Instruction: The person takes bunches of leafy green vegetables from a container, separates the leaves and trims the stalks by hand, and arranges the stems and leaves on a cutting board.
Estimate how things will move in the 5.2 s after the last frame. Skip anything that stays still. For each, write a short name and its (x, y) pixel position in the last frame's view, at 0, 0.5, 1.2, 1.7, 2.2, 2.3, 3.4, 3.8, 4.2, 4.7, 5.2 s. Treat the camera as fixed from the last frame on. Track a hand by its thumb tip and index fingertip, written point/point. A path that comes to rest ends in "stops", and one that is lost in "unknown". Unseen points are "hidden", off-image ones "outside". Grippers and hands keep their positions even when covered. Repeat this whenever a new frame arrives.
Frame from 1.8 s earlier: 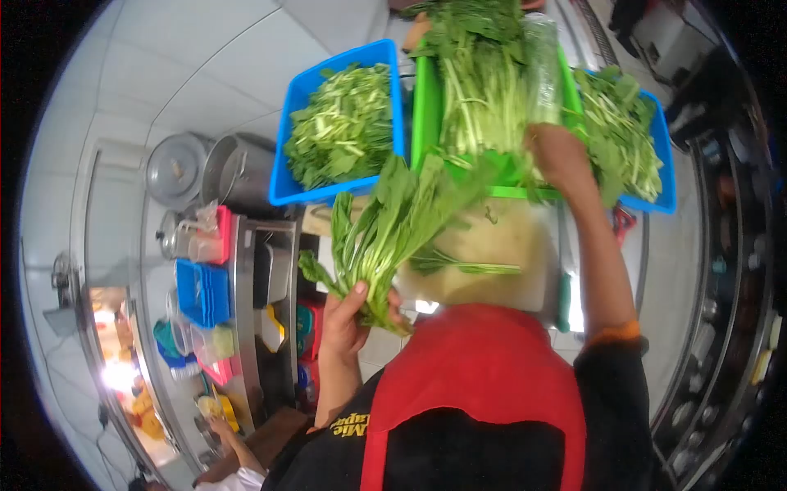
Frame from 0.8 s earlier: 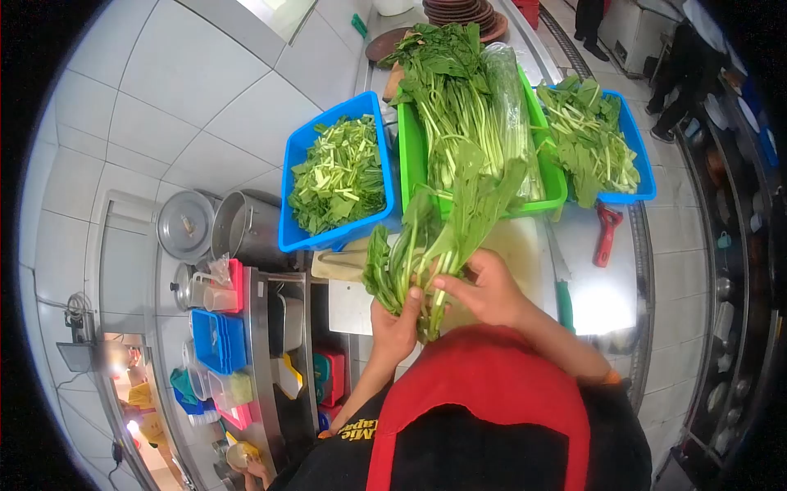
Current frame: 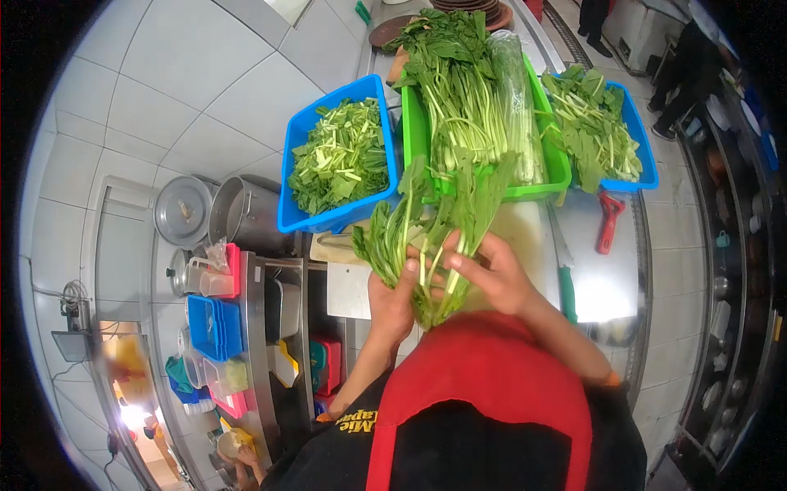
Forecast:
bunch of leafy greens: (400, 239) (425, 244) (422, 230) (415, 245) (392, 240) (400, 243) (437, 241) (439, 244) (438, 242) (410, 237) (412, 240)
bunch of leafy greens: (470, 233) (468, 208) (448, 232) (453, 232) (493, 207) (489, 212) (474, 227) (472, 235) (471, 231) (498, 181) (494, 135)
broad green leaf with stem: hidden hidden hidden hidden hidden hidden (498, 244) (509, 237) (513, 238) (550, 171) (522, 148)
left hand: (414, 256)/(414, 248) (439, 260)/(441, 238) (439, 232)/(432, 214) (440, 278)/(472, 271) (418, 253)/(421, 275) (430, 251)/(442, 264) (502, 270)/(506, 268) (490, 258)/(498, 264) (486, 256)/(497, 260) (455, 254)/(447, 242) (449, 276)/(457, 279)
right hand: (452, 255)/(449, 245) (444, 231)/(442, 224) (453, 281)/(460, 262) (475, 270)/(464, 250) (526, 248)/(514, 245) (522, 260)/(510, 256) (512, 271)/(516, 275) (524, 264)/(513, 272) (523, 268)/(512, 274) (543, 241)/(540, 223) (450, 263)/(441, 232)

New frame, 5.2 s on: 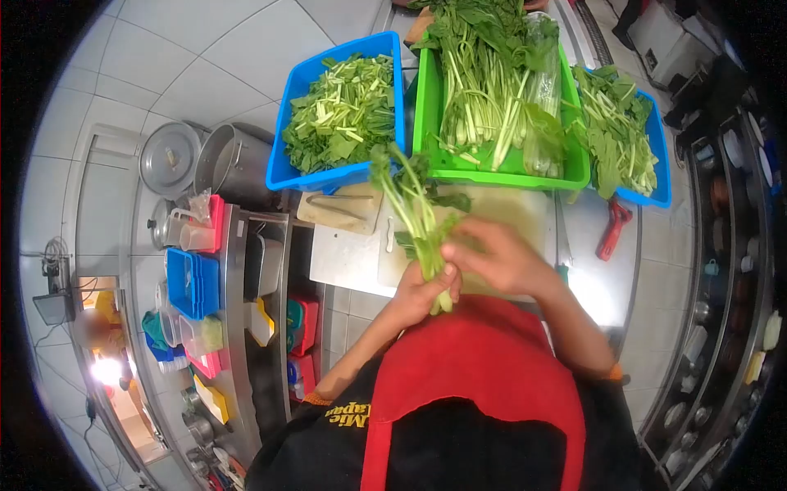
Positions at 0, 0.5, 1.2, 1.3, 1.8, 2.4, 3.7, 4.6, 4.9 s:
bunch of leafy greens: (416, 218) (480, 192) (514, 202) (502, 201) (501, 232) (449, 231) (383, 222) (398, 215) (431, 192)
left hand: (452, 264)/(457, 267) (468, 290)/(467, 282) (454, 257)/(463, 277) (451, 253)/(459, 272) (464, 261)/(464, 272) (400, 239)/(425, 265) (360, 180)/(346, 145) (305, 173)/(349, 128) (339, 156)/(381, 143)
right hand: (455, 251)/(449, 214) (463, 222)/(460, 190) (521, 204)/(518, 186) (543, 184)/(546, 193) (548, 188)/(537, 185) (635, 126)/(640, 116) (503, 258)/(488, 267) (538, 251)/(525, 269) (537, 246)/(526, 259)

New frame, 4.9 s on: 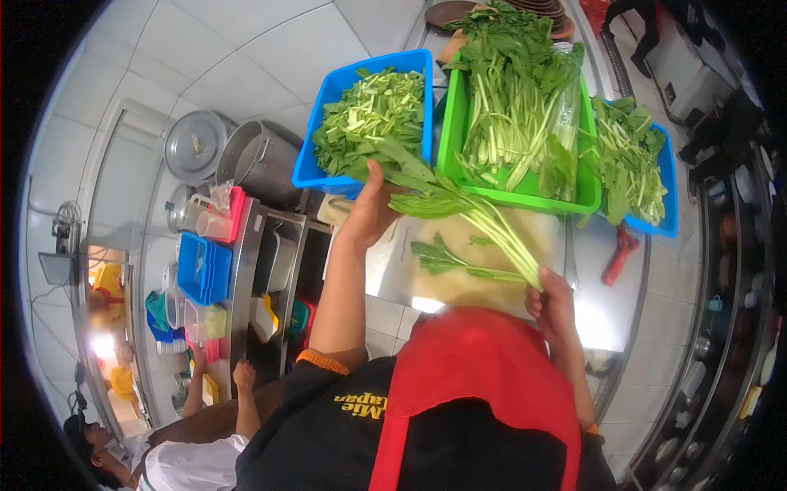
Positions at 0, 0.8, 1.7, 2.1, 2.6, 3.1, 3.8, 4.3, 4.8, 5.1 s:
bunch of leafy greens: (453, 203) (485, 222) (488, 227) (488, 227) (488, 227) (485, 220) (466, 234) (444, 256) (447, 256) (451, 257)
single leafy stalk: (461, 265) (461, 265) (447, 250) (470, 253) (484, 257) (484, 257) (484, 257) hidden hidden hidden
left hand: (372, 160)/(410, 154) (433, 248)/(434, 244) (464, 269)/(450, 284) (432, 213)/(424, 245) (626, 138)/(594, 120) (513, 285)/(510, 290) (468, 216)/(473, 211) (357, 218)/(353, 213) (354, 232)/(353, 226) (414, 263)/(409, 253)
right hand: (546, 264)/(535, 276) (552, 252)/(545, 257) (461, 281)/(464, 264) (466, 282)/(470, 272) (491, 274)/(491, 246) (547, 260)/(547, 238) (509, 253)/(495, 250) (521, 271)/(518, 255) (537, 279)/(528, 257) (534, 279)/(528, 256)

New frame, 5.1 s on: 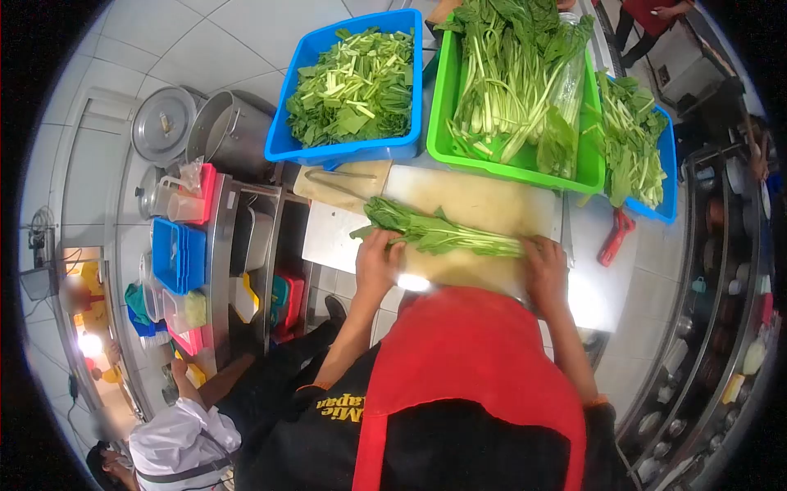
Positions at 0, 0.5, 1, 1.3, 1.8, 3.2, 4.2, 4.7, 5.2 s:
bunch of leafy greens: (443, 234) (466, 230) (511, 230) (532, 240) (555, 276) stops
bunch of leafy greens: (532, 113) (532, 113) (532, 113) (532, 113) (535, 115) (490, 192) (457, 193) (464, 175) (478, 167)
broad green leaf with stem: (557, 137) (557, 137) (557, 137) (557, 137) (557, 137) (542, 194) (688, 163) (619, 157) (629, 182)
left hand: (402, 241)/(396, 230) (372, 224)/(379, 227) (422, 219)/(418, 205) (511, 254)/(516, 241) (536, 142)/(531, 133) (503, 212)/(513, 221) (482, 202)/(502, 210) (484, 199)/(499, 199) (514, 236)/(521, 225)
right hand: (531, 258)/(525, 235) (537, 258)/(531, 236) (529, 262)/(528, 243) (541, 261)/(541, 251) (518, 252)/(527, 229) (544, 261)/(536, 254) (733, 174)/(738, 171) (637, 164)/(639, 153) (545, 209)/(531, 192)

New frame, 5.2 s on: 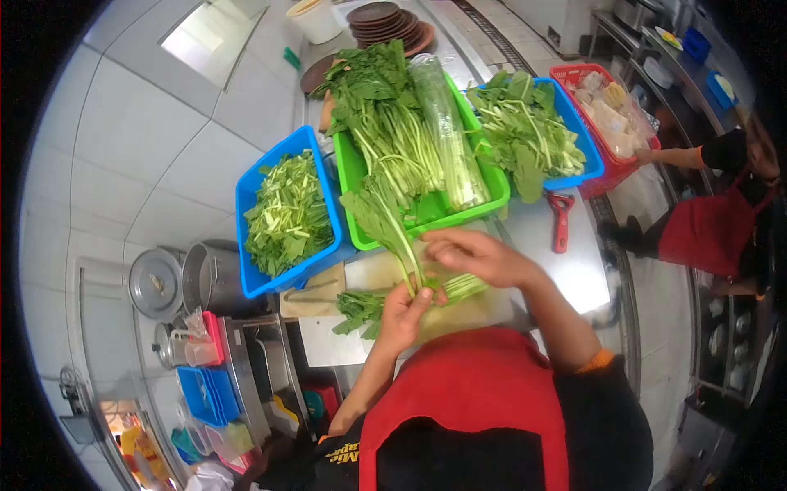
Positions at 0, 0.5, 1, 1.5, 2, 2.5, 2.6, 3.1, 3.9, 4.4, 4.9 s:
bunch of leafy greens: (396, 239) (433, 236) (468, 234) (472, 240) (360, 248) (376, 231) (373, 229) (355, 240) (390, 237) (383, 236) (387, 249)
left hand: (428, 284)/(437, 271) (440, 294)/(453, 290) (424, 287)/(440, 295) (432, 286)/(444, 297) (333, 241)/(358, 206) (407, 246)/(405, 215) (410, 244)/(406, 221) (381, 246)/(399, 220) (399, 256)/(412, 257) (397, 236)/(420, 241) (405, 250)/(418, 254)
right hand: (439, 251)/(429, 241) (435, 234)/(425, 216) (500, 172)/(484, 173) (523, 134)/(519, 137) (439, 299)/(425, 250) (440, 268)/(421, 279) (439, 267)/(422, 276) (446, 266)/(441, 262) (454, 265)/(455, 265) (453, 269)/(455, 281) (511, 153)/(514, 146)

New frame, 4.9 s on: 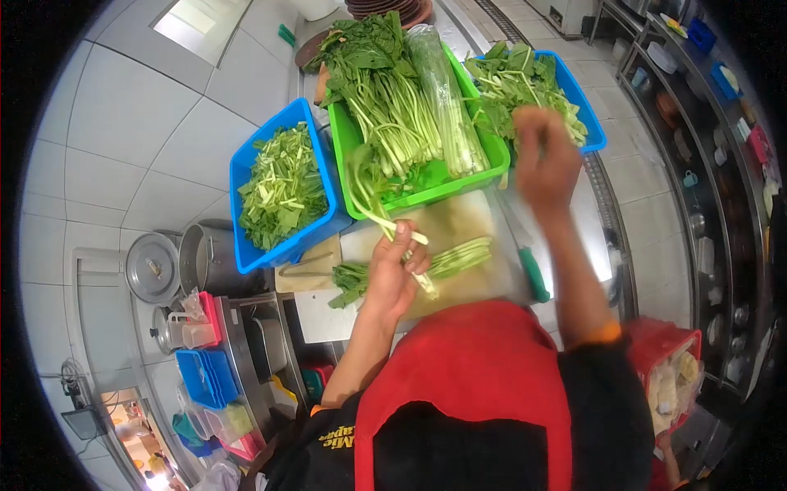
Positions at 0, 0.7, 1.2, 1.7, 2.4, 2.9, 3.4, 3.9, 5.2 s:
bunch of leafy greens: (381, 218) (378, 220) (347, 230) (301, 258) (337, 264) (386, 254) (384, 249) hidden hidden
small thin green sprig: (385, 186) (385, 186) (385, 186) (385, 186) (385, 186) (385, 186) (385, 186) (397, 179) (431, 189)
left hand: (401, 219)/(414, 223) (400, 223)/(409, 214) (364, 216)/(369, 214) (258, 243)/(242, 220) (233, 287)/(241, 266) (439, 261)/(430, 235) (461, 254)/(467, 222) (380, 142)/(380, 142) (427, 199)/(427, 213)
right hand: (513, 119)/(516, 111) (417, 239)/(416, 225) (415, 264)/(414, 249) (458, 251)/(457, 243) (449, 227)/(448, 219) (470, 233)/(468, 230) (474, 242)/(477, 231) (475, 241)/(476, 230) (441, 205)/(437, 223)

